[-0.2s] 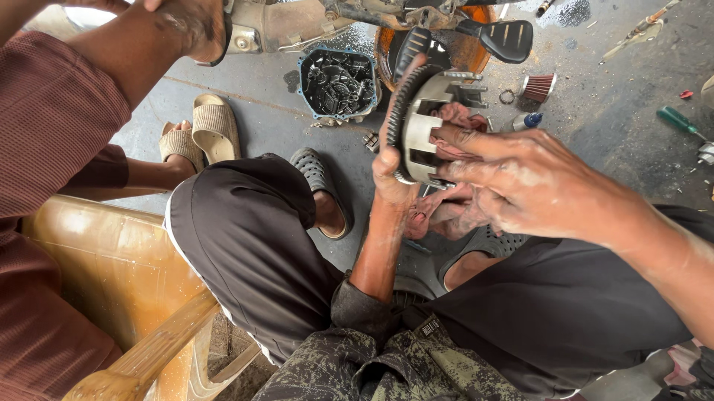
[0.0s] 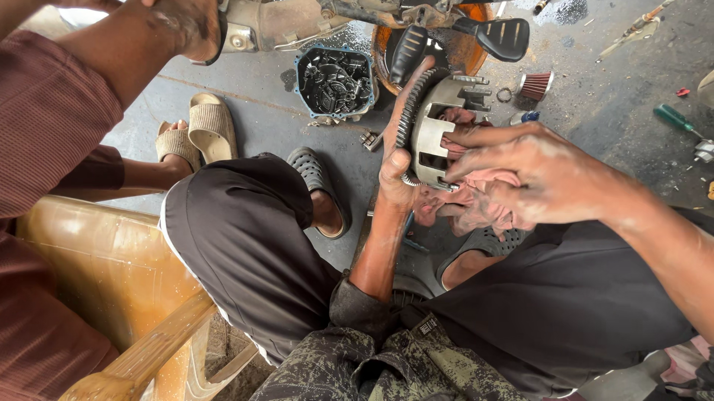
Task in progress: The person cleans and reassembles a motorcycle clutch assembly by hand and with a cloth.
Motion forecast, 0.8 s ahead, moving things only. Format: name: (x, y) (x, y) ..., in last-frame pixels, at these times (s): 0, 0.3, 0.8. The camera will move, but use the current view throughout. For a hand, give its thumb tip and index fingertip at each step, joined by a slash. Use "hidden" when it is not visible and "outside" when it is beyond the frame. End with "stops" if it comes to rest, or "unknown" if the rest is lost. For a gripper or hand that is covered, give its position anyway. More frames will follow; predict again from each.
pink cloth rag: (469, 192) (489, 206) (502, 150)
left hand: (404, 155)/(427, 69) (413, 174)/(436, 76) (394, 137)/(444, 86)
right hand: (503, 185)/(458, 173) (506, 187)/(490, 180) (533, 138)/(513, 132)

